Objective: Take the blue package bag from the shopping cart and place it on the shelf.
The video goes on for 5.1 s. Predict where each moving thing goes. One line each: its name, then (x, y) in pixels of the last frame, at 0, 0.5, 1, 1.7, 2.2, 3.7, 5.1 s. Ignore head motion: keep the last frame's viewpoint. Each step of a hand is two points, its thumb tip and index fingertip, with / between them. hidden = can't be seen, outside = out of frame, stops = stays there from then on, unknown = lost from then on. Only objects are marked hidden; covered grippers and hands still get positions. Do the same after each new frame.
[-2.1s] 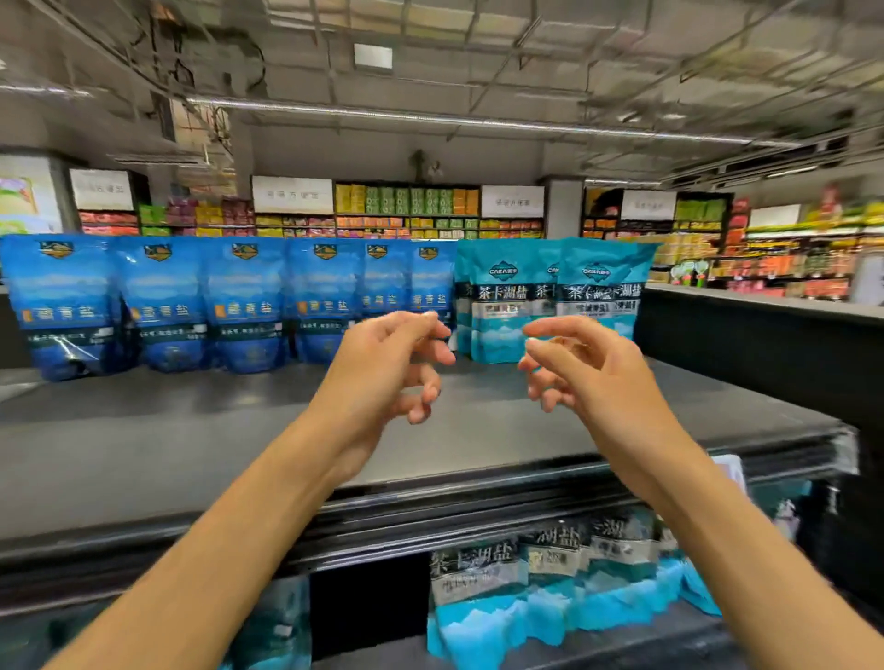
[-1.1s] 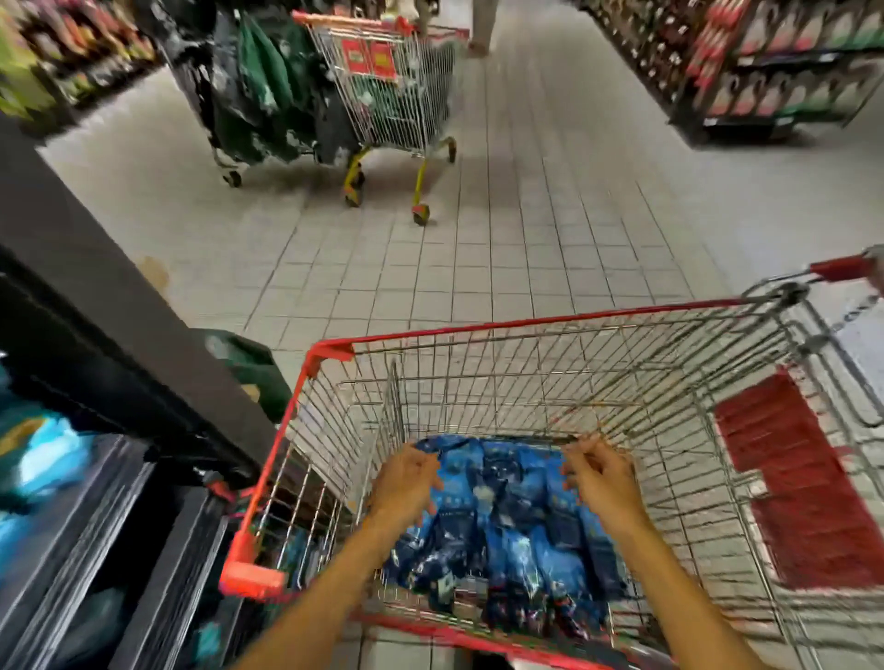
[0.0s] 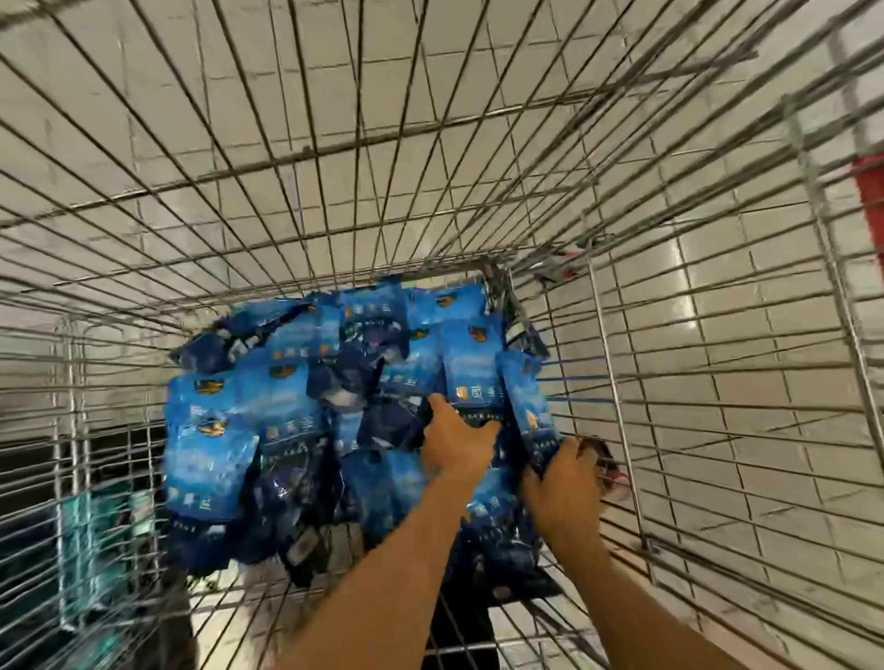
blue salt bag: (472, 367) (381, 378) hidden hidden hidden hidden hidden
blue salt bag: (528, 407) (463, 414) hidden hidden hidden hidden hidden
left hand: (497, 420)/(448, 401) (427, 431)/(411, 423) unknown
right hand: (527, 473)/(561, 453) (447, 477)/(472, 398) unknown

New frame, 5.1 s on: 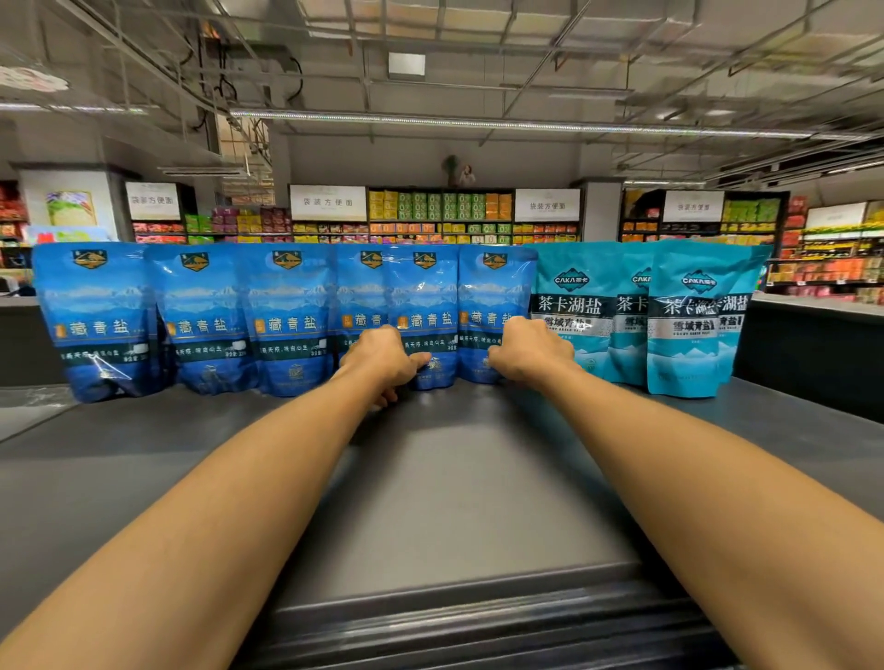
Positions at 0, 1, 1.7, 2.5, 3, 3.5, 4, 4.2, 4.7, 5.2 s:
left hand: (428, 354)/(395, 372) outside unknown

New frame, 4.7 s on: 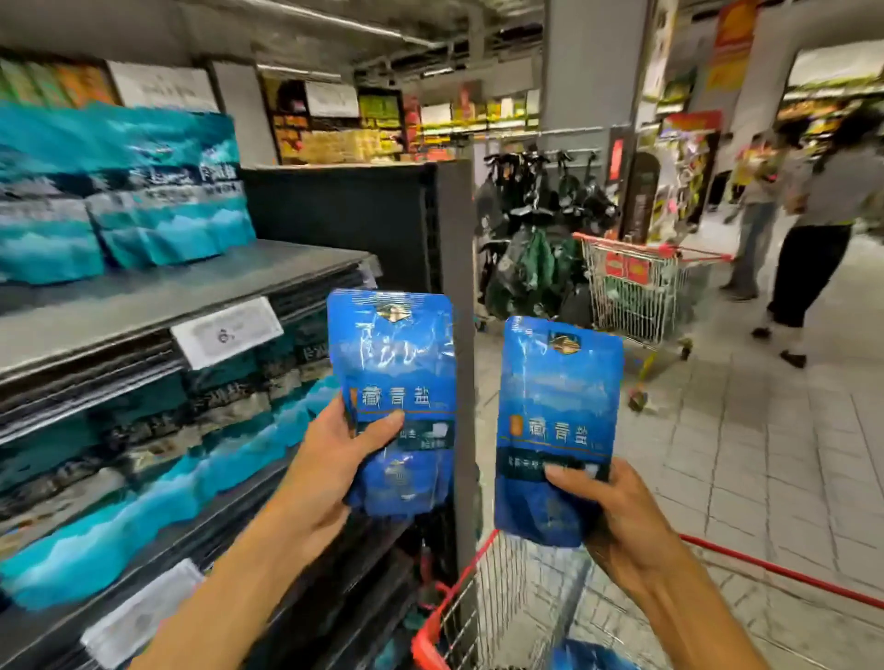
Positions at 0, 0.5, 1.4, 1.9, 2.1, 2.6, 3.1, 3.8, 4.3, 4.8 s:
blue salt bag: (394, 401) outside hidden hidden hidden hidden hidden hidden hidden hidden
blue salt bag: (557, 431) (56, 304) outside outside outside outside stops
left hand: (401, 418)/(398, 385) outside unknown
right hand: (547, 478)/(533, 448) (50, 353)/(40, 321) outside outside outside outside outside (386, 471)/(373, 475) outside outside

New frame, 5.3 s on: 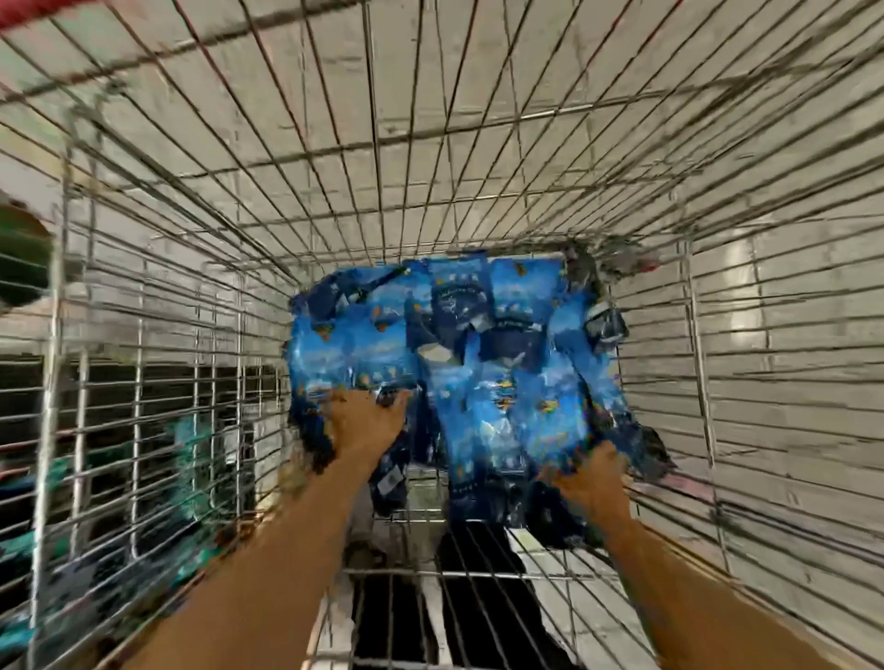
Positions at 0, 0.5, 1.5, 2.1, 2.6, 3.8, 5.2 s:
blue salt bag: (555, 439) (556, 457) hidden hidden hidden hidden hidden
left hand: (409, 389)/(353, 404) (417, 396)/(399, 396) unknown
right hand: (541, 479)/(577, 466) (529, 470)/(552, 459) unknown

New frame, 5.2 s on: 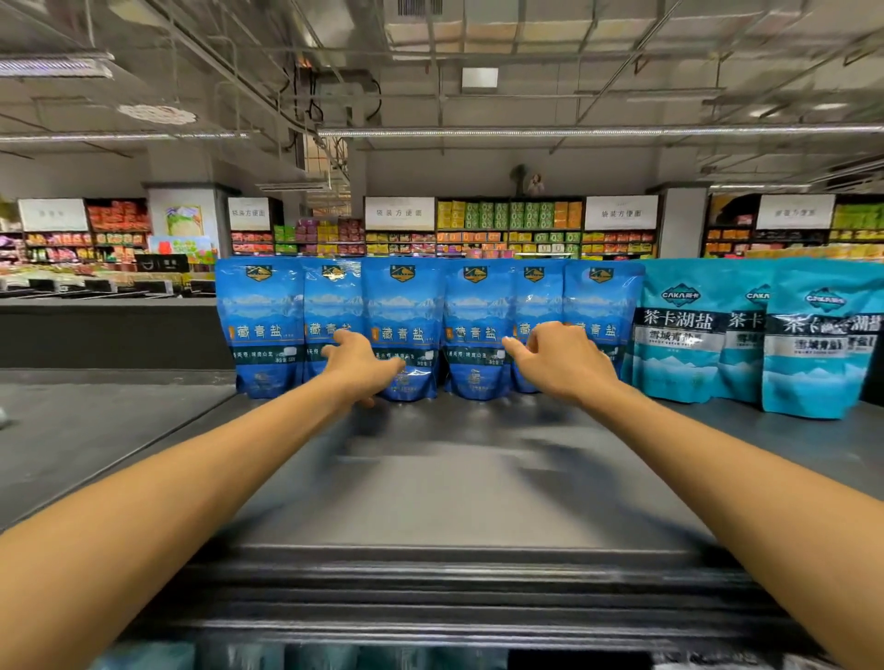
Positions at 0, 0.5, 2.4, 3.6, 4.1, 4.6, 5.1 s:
blue salt bag: hidden hidden hidden hidden hidden outside (432, 333)
left hand: (401, 359)/(340, 336) (495, 390)/(501, 388) unknown
right hand: (504, 338)/(539, 370) (732, 476)/(731, 501) unknown

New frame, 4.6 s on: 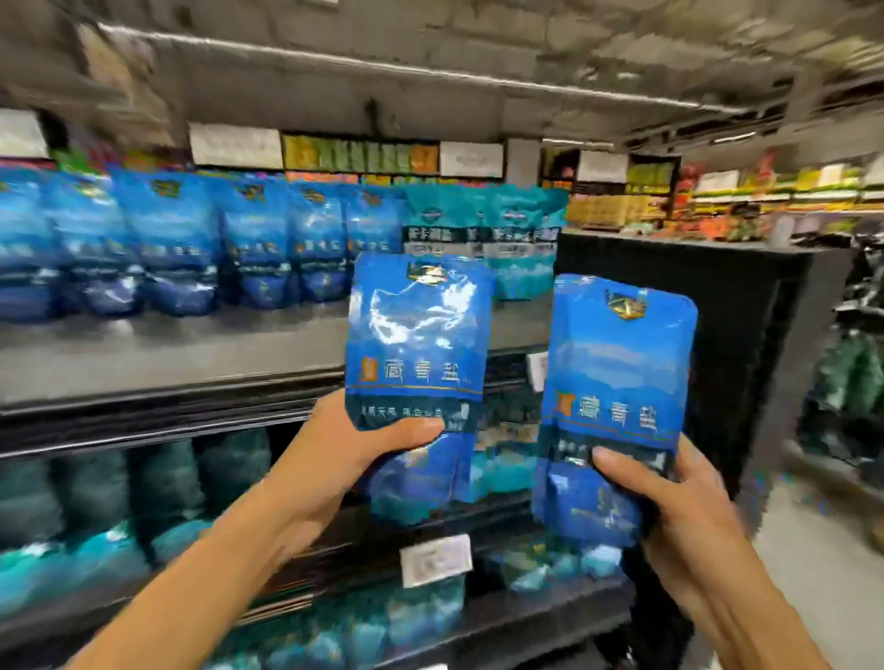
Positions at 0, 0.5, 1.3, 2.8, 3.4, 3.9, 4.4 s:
blue salt bag: (417, 384) (148, 222) (311, 246) (315, 216) hidden hidden hidden
blue salt bag: (612, 409) (345, 228) (380, 243) (373, 232) hidden hidden hidden
left hand: (437, 432)/(436, 395) (188, 276)/(202, 263) (329, 290)/(320, 291) (344, 240)/(345, 258) (642, 515)/(646, 519) outside outside
right hand: (601, 469)/(599, 426) (338, 282)/(346, 261) (377, 284)/(380, 271) (448, 250)/(446, 252) (823, 577)/(812, 570) outside outside

